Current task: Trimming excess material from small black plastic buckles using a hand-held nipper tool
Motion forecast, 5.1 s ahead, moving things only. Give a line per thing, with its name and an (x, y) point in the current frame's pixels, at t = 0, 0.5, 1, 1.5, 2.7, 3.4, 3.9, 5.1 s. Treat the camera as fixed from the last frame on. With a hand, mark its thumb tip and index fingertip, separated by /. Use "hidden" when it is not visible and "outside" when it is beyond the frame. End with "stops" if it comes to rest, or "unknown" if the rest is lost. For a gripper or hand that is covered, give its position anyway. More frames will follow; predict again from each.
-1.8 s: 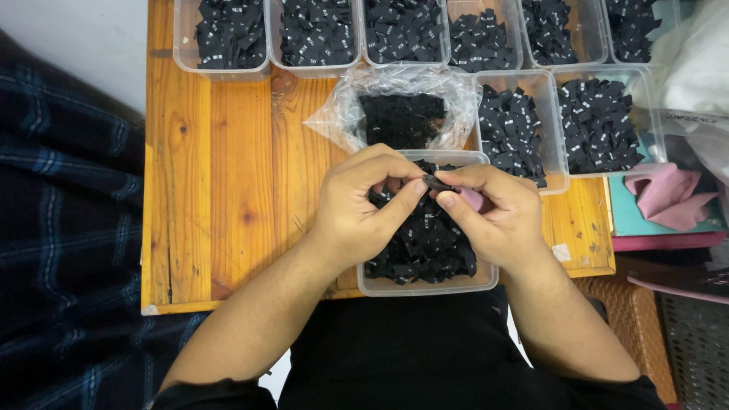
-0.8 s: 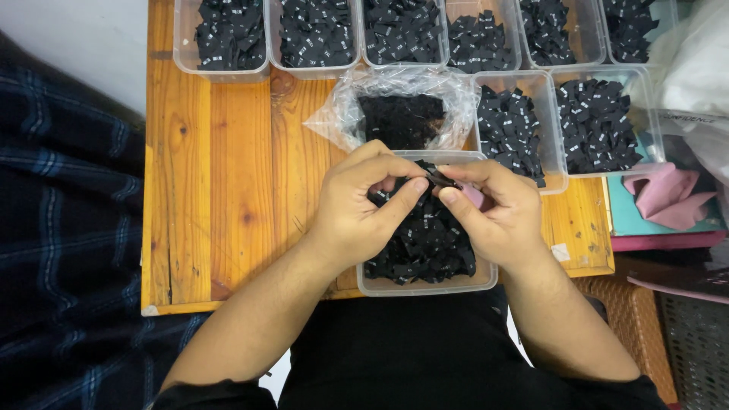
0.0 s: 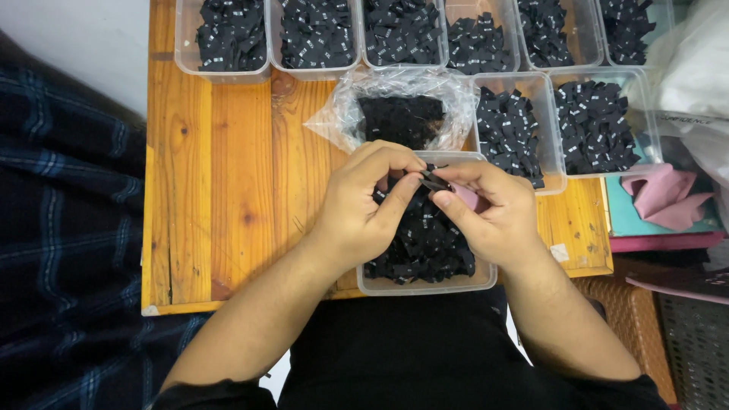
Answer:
pink-handled nipper: (460, 192) (460, 193) (460, 194) (460, 194) (460, 194) (461, 194) (469, 180) (478, 197)
small black piece: (423, 174) (421, 177) (420, 178) (420, 178) (419, 179) (420, 179) (425, 179) (433, 195)
left hand: (419, 172)/(423, 173) (421, 176)/(422, 181) (422, 177)/(420, 182) (421, 178)/(420, 183) (422, 179)/(419, 183) (424, 180)/(419, 184) (423, 179)/(425, 177) (429, 203)/(437, 165)
right hand: (438, 191)/(441, 172) (438, 187)/(440, 174) (437, 190)/(439, 177) (435, 189)/(439, 176) (435, 188)/(437, 177) (437, 190)/(441, 180) (454, 176)/(453, 150) (437, 193)/(442, 187)

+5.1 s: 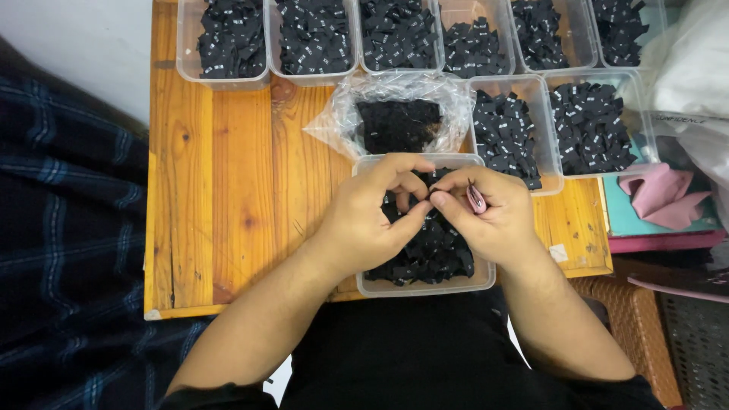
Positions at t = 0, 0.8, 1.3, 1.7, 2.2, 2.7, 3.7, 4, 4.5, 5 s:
left hand: (426, 205)/(433, 166) (425, 194)/(428, 189) (426, 204)/(424, 202) (431, 205)/(426, 197) (424, 197)/(425, 200) (423, 194)/(422, 201) (425, 197)/(425, 192) (417, 191)/(426, 190) (438, 202)/(442, 198) (430, 181)/(437, 179)

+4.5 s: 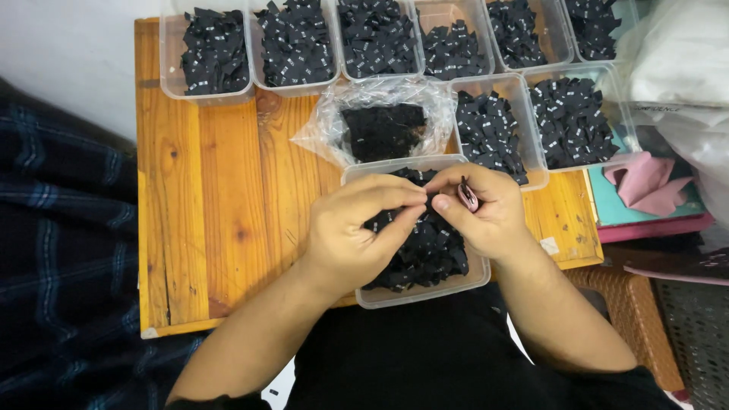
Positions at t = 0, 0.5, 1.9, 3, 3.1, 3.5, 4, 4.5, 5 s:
pink-handled nipper: (467, 195) (462, 194) (459, 194) (436, 192) (435, 192) (435, 193) (435, 195) (435, 197) (435, 191)
small black piece: (428, 199) (421, 188) (417, 189) (397, 179) (399, 181) (401, 184) (404, 188) stops
left hand: (424, 203)/(427, 198) (415, 183)/(422, 180) (412, 191)/(417, 181) (393, 179)/(399, 182) (396, 182)/(402, 185) (399, 186)/(403, 191) (402, 188)/(404, 192) (400, 187)/(404, 190) (406, 191)/(407, 187)
right hand: (431, 195)/(430, 188) (423, 190)/(426, 187) (422, 192)/(425, 189) (414, 189)/(404, 173) (414, 190)/(406, 177) (414, 193)/(405, 179) (418, 193)/(409, 183) (418, 195)/(409, 189) (424, 186)/(413, 183)

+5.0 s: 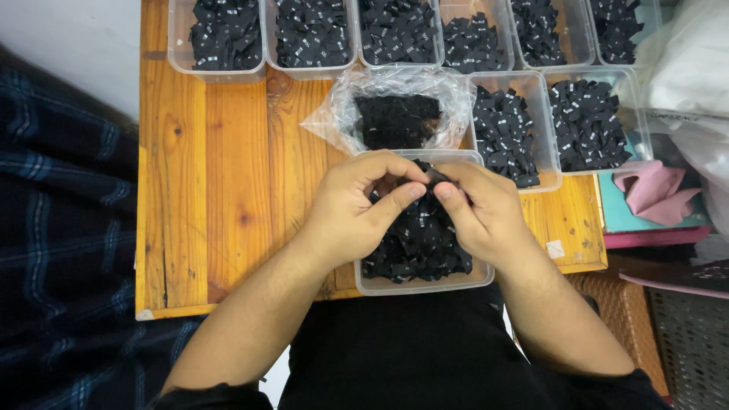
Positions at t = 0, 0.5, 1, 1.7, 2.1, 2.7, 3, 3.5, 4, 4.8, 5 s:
pink-handled nipper: (452, 186) (471, 189) (471, 197) (479, 193) (477, 193) (476, 193) (478, 193) (476, 193) (474, 192) (454, 187) (454, 184)
small black piece: (427, 184) (427, 174) (433, 189) (437, 189) (435, 188) (433, 187) (433, 187) (434, 186) (424, 183) (410, 165) (407, 161)
left hand: (425, 184)/(427, 180) (426, 181)/(422, 166) (434, 192)/(428, 186) (434, 193)/(431, 183) (427, 189)/(430, 189) (427, 188)/(426, 191) (427, 190)/(426, 195) (428, 188)/(429, 191) (423, 184)/(421, 187) (409, 166)/(415, 168) (404, 161)/(412, 159)
right hand: (441, 180)/(430, 176) (439, 190)/(439, 171) (434, 193)/(437, 188) (443, 187)/(443, 186) (440, 190)/(442, 187) (438, 190)/(440, 183) (440, 187)/(441, 186) (440, 184)/(442, 185) (445, 189)/(444, 180) (431, 187)/(434, 163) (431, 182)/(434, 164)

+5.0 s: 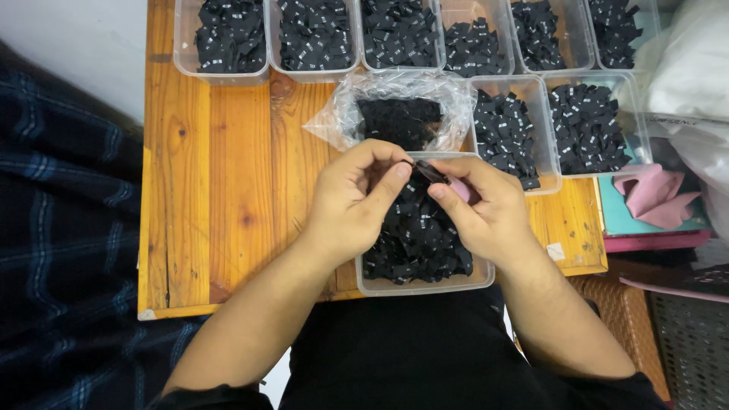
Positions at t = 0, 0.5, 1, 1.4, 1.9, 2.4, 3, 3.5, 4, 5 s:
left hand: (405, 162)/(413, 161) (405, 162)/(409, 162) (410, 167)/(412, 167) (412, 168)/(413, 167) (413, 170)/(413, 168) (412, 169)/(413, 170) (412, 171)/(413, 172) stops

